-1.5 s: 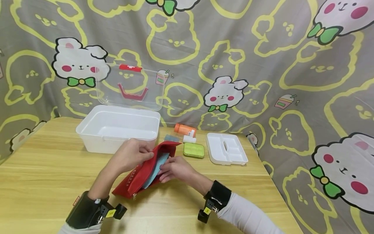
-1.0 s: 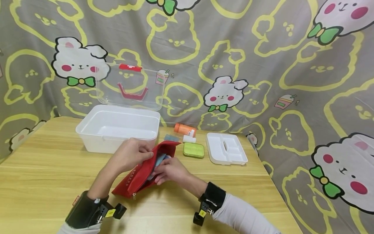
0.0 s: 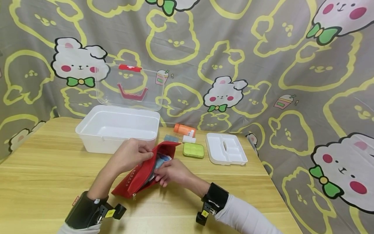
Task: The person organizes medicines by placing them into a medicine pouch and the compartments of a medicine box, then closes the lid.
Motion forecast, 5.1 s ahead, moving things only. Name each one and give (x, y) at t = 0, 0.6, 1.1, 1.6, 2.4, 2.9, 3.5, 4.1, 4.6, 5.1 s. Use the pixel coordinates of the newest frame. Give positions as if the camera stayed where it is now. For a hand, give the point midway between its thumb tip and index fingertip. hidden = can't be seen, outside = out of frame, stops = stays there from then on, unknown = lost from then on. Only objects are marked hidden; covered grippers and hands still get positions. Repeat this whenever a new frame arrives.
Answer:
lime green pill case: (193, 150) (193, 150) (193, 150) (192, 150) (192, 152) (192, 152) (189, 153) (187, 155) (188, 158) (175, 157)
right hand: (154, 176) (163, 169) (185, 157) (198, 149) (199, 151) (198, 152) (196, 152) (195, 151) (195, 151) (184, 151)

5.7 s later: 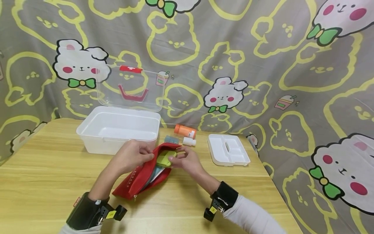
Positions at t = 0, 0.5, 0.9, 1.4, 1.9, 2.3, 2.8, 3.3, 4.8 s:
red zippered pouch: (146, 172) (146, 172) (146, 171) (146, 172) (146, 172) (146, 171) (146, 171) (147, 171) (162, 160)
left hand: (152, 159) (152, 158) (152, 158) (153, 158) (153, 158) (152, 157) (152, 156) (152, 156) (143, 169)
right hand: (171, 156) (169, 157) (168, 158) (168, 158) (169, 159) (172, 160) (174, 158) (173, 153) (189, 150)

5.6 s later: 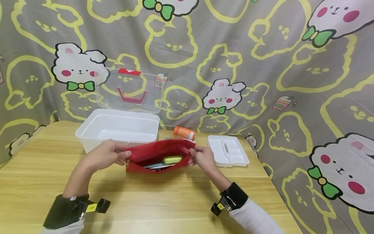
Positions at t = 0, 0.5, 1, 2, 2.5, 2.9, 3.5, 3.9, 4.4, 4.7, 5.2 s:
red zippered pouch: (160, 156) (165, 154) (168, 156) (166, 160) (165, 160) (166, 159) (168, 160) (168, 159) (165, 162) (165, 160) (158, 163)
left hand: (133, 156) (138, 149) (139, 148) (143, 147) (144, 147) (141, 152) (138, 150) (140, 149) (143, 150) stops
right hand: (190, 153) (197, 154) (201, 154) (197, 152) (192, 151) (196, 151) (201, 152) (201, 151) (201, 149) (195, 148) (156, 163)

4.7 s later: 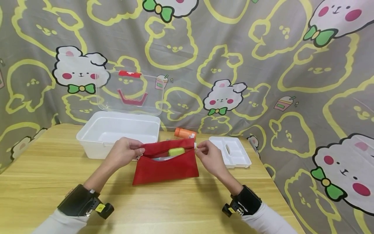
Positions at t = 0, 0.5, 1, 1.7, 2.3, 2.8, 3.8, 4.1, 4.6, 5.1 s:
red zippered pouch: (166, 162) (159, 165) (170, 162) (173, 162) (174, 162) (175, 162) (164, 160) (166, 159) (166, 159) (162, 158)
left hand: (145, 152) (146, 151) (147, 151) (151, 151) (151, 151) (151, 150) (143, 146) (141, 146) (139, 145) (133, 146)
right hand: (196, 150) (157, 165) (138, 165) (147, 159) (148, 158) (149, 156) (168, 152) (173, 152) (181, 153) (193, 154)

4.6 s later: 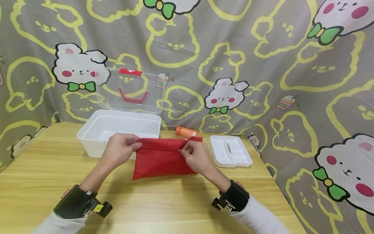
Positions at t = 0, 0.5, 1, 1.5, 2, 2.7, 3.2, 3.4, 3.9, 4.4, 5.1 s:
red zippered pouch: (167, 158) (163, 157) (163, 158) (165, 157) (165, 157) (165, 158) (164, 159) (164, 158) (164, 151) (159, 113) (134, 86)
left hand: (140, 144) (134, 145) (131, 146) (133, 145) (134, 146) (135, 154) (133, 156) (133, 157) (131, 147) (123, 104) (95, 73)
right hand: (182, 153) (194, 153) (202, 153) (204, 152) (202, 151) (197, 159) (196, 161) (196, 160) (197, 154) (194, 118) (172, 94)

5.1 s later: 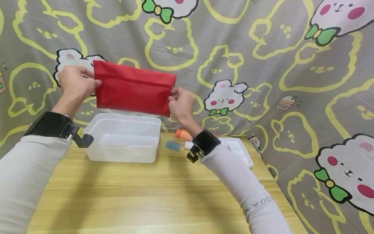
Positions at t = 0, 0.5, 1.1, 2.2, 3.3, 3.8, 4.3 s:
red zippered pouch: (134, 89) (124, 108) (122, 124) (123, 129) (123, 136) (125, 137) (128, 137)
left hand: (95, 77) (88, 97) (88, 115) (91, 127) (94, 131) unknown
right hand: (171, 96) (157, 112) (155, 129) (147, 127) (144, 134) (146, 130) (173, 120)

